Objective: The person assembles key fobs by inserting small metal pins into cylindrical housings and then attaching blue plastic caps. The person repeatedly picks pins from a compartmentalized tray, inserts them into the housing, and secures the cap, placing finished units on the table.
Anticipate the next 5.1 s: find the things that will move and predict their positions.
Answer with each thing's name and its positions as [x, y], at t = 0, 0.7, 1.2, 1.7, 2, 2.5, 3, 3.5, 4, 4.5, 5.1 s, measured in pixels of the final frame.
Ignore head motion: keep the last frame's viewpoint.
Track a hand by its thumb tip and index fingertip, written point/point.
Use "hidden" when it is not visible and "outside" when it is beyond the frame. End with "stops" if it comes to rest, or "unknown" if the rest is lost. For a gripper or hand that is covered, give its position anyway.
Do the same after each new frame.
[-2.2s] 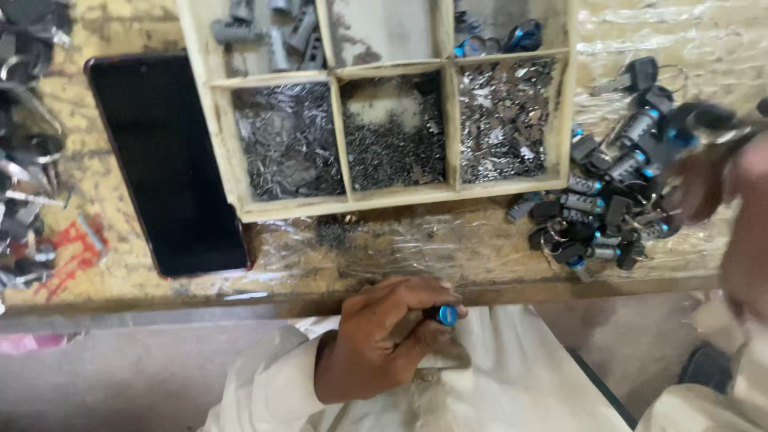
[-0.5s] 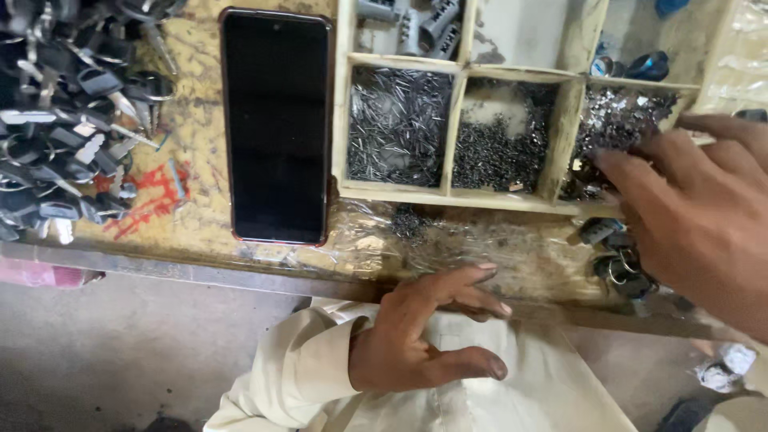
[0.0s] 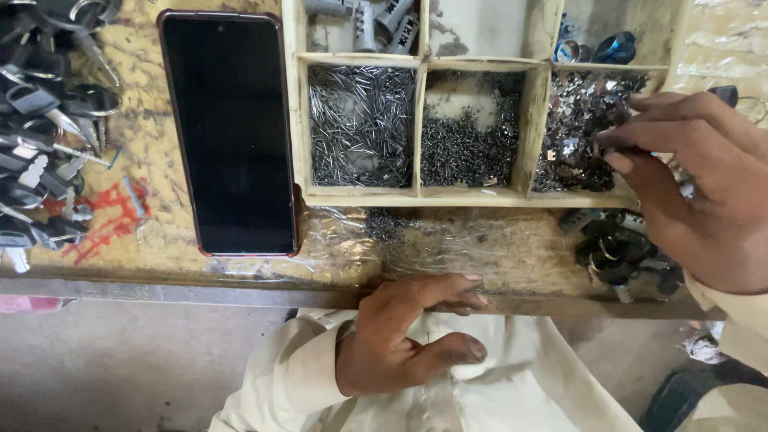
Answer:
small flat metal plate: hidden [472, 358] [462, 358] [429, 333] [426, 335] [458, 341] [493, 333] [461, 342] [458, 308] [438, 307] [465, 324]
left hand: [483, 362]/[470, 280] [448, 355]/[439, 354] [435, 361]/[441, 352] [423, 336]/[435, 320] [424, 337]/[432, 325] [456, 347]/[459, 338] [482, 343]/[480, 332] [450, 344]/[450, 330] [455, 316]/[453, 300] [433, 311]/[436, 298] [457, 326]/[460, 315]
right hand: [640, 180]/[645, 169] [522, 289]/[529, 258] [517, 272]/[527, 257] [480, 296]/[460, 265] [478, 275]/[479, 261] [520, 337]/[519, 333] [513, 331]/[513, 323] [465, 316]/[455, 296] [439, 179]/[431, 158] [443, 241]/[432, 221] [552, 292]/[563, 277]

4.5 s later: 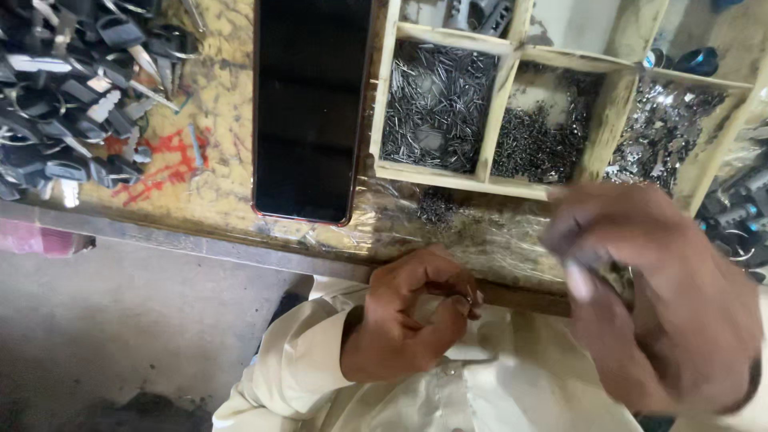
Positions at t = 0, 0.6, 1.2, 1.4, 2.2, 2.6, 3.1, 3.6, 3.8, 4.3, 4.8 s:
grey cylindrical housing: hidden hidden hidden hidden hidden [517, 115] [513, 332] [505, 361] [507, 362] hidden hidden
small flat metal plate: [470, 300] [494, 321] [509, 324] [509, 330] [495, 303] [501, 306] [496, 333] [500, 350] hidden hidden hidden
left hand: [465, 303]/[469, 292] [486, 321]/[489, 311] [498, 329]/[496, 323] [500, 330]/[499, 321] [486, 305]/[490, 294] [489, 315]/[489, 300] [486, 342]/[487, 336] [491, 357]/[481, 348] [493, 360]/[479, 356] [521, 357]/[525, 318] [513, 331]/[504, 323]
right hand: [513, 230]/[514, 208] [586, 301]/[600, 287] [525, 336]/[539, 334] [529, 327]/[539, 329] [546, 108]/[547, 81] [503, 158]/[500, 128] [524, 343]/[518, 300] [522, 367]/[504, 325] [523, 366]/[511, 324] [516, 333]/[533, 305] [710, 57]/[715, 2]

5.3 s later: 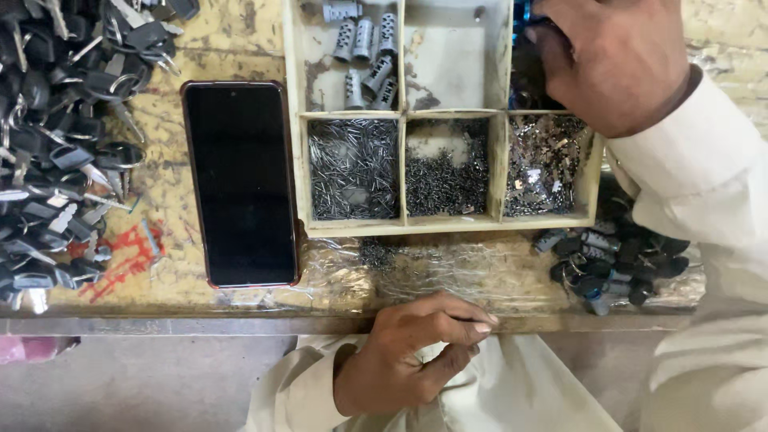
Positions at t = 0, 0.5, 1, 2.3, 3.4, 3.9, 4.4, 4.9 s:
grey cylindrical housing: hidden [462, 325] [457, 333] [454, 350] hidden hidden hidden hidden
blue plastic cap: hidden [504, 320] [473, 335] [465, 349] hidden hidden hidden hidden
black keys on a ring with lock cylinder: hidden hidden hidden [645, 247] [467, 353] hidden hidden hidden
small flat metal plate: hidden hidden hidden hidden hidden hidden [540, 185] [486, 360]
left hand: [476, 353]/[477, 341] [461, 337]/[457, 331] [445, 332]/[448, 317] [464, 357]/[469, 328] [441, 389]/[454, 341] [452, 376]/[424, 288] [460, 361]/[448, 309] [478, 392]/[467, 362]
right hand: [566, 45]/[559, 33] [511, 306]/[495, 281] [489, 353]/[496, 326] [605, 268]/[616, 244] [490, 378]/[477, 362] [565, 205]/[554, 157] [565, 204]/[566, 192] [492, 348]/[499, 354]

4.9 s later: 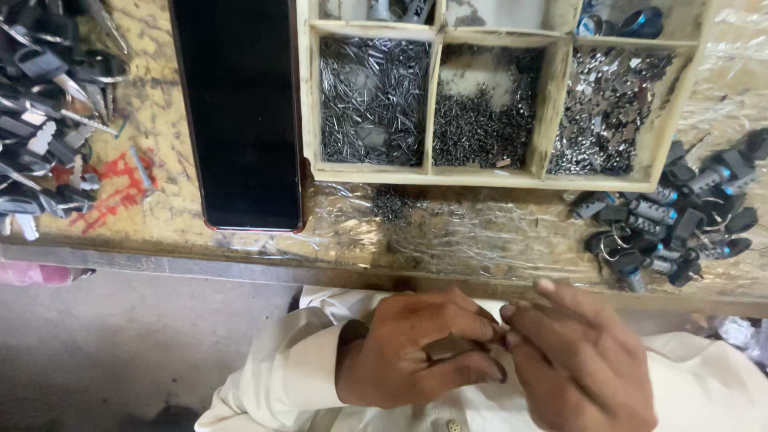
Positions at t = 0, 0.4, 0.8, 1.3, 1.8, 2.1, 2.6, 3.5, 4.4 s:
small flat metal plate: [503, 331] [505, 342] [455, 334] [434, 368] [461, 367] [455, 329] [486, 336] [475, 328] [465, 316]
left hand: [490, 362]/[481, 330] [498, 347]/[502, 337] [442, 330]/[451, 331] [428, 370]/[437, 365] [447, 358]/[455, 349] [447, 330]/[451, 316] [476, 341]/[472, 326] [462, 336]/[466, 325] [457, 320]/[463, 315]
right hand: [511, 319]/[520, 327] [513, 328]/[522, 319] [509, 275]/[512, 232] [526, 271]/[529, 238] [511, 279]/[513, 262] [515, 281]/[517, 265] [508, 342]/[514, 334] [563, 264]/[563, 245] [513, 323]/[521, 323]

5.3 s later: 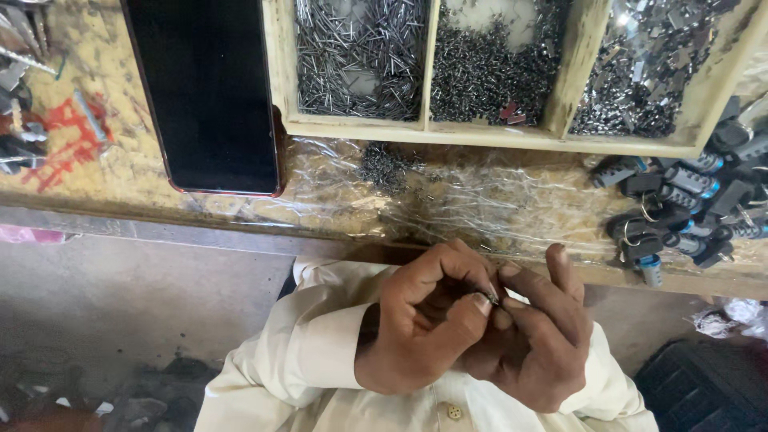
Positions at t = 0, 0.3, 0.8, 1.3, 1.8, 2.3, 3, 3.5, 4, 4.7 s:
grey cylindrical housing: hidden hidden hidden hidden hidden [459, 291] [497, 311] [499, 311] [508, 359] hidden
small flat metal plate: [490, 299] [488, 299] [492, 301] [488, 287] [456, 269] [443, 295] [481, 314] hidden hidden hidden
left hand: [479, 305]/[483, 298] [479, 305]/[482, 298] [479, 310]/[481, 298] [473, 296]/[476, 285] [442, 271]/[451, 266] [433, 301]/[436, 294] [463, 320]/[460, 310] [480, 330]/[475, 301] [478, 347]/[488, 341] [497, 297]/[498, 288]
right hand: [497, 311]/[518, 302] [496, 312]/[511, 304] [510, 303]/[519, 294] [496, 290]/[518, 274] outside [472, 288]/[448, 246] [514, 319]/[510, 284] [521, 301]/[526, 286] [721, 32]/outside outside

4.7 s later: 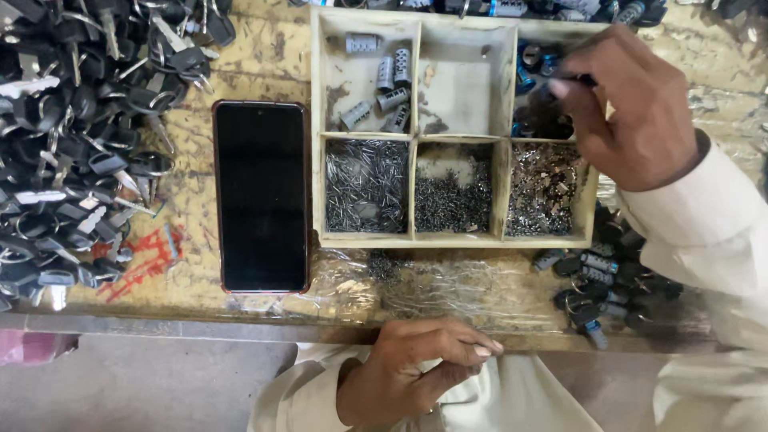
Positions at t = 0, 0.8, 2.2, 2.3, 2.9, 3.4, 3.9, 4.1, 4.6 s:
grey cylindrical housing: hidden hidden [446, 341] [437, 343] [454, 359] [423, 401] [441, 411] [439, 378] [452, 343]
blue plastic cap: hidden [562, 82] [502, 341] [493, 345] [469, 355] [427, 401] [450, 415] [449, 380] [465, 344]
left hand: [481, 372]/[480, 362] [469, 360]/[468, 355] [444, 356]/[440, 349] [439, 355]/[434, 350] [446, 356]/[447, 344] [423, 406]/[415, 359] [448, 424]/[455, 404] [445, 388]/[451, 367] [463, 355]/[466, 329]
right hand: [567, 87]/[577, 83] [578, 103]/[578, 81] [508, 349]/[513, 314] [521, 347]/[502, 311] [474, 372]/[492, 344] [444, 418]/[446, 409] [568, 345]/[570, 302] [616, 256]/[612, 213] [646, 225]/[663, 216]

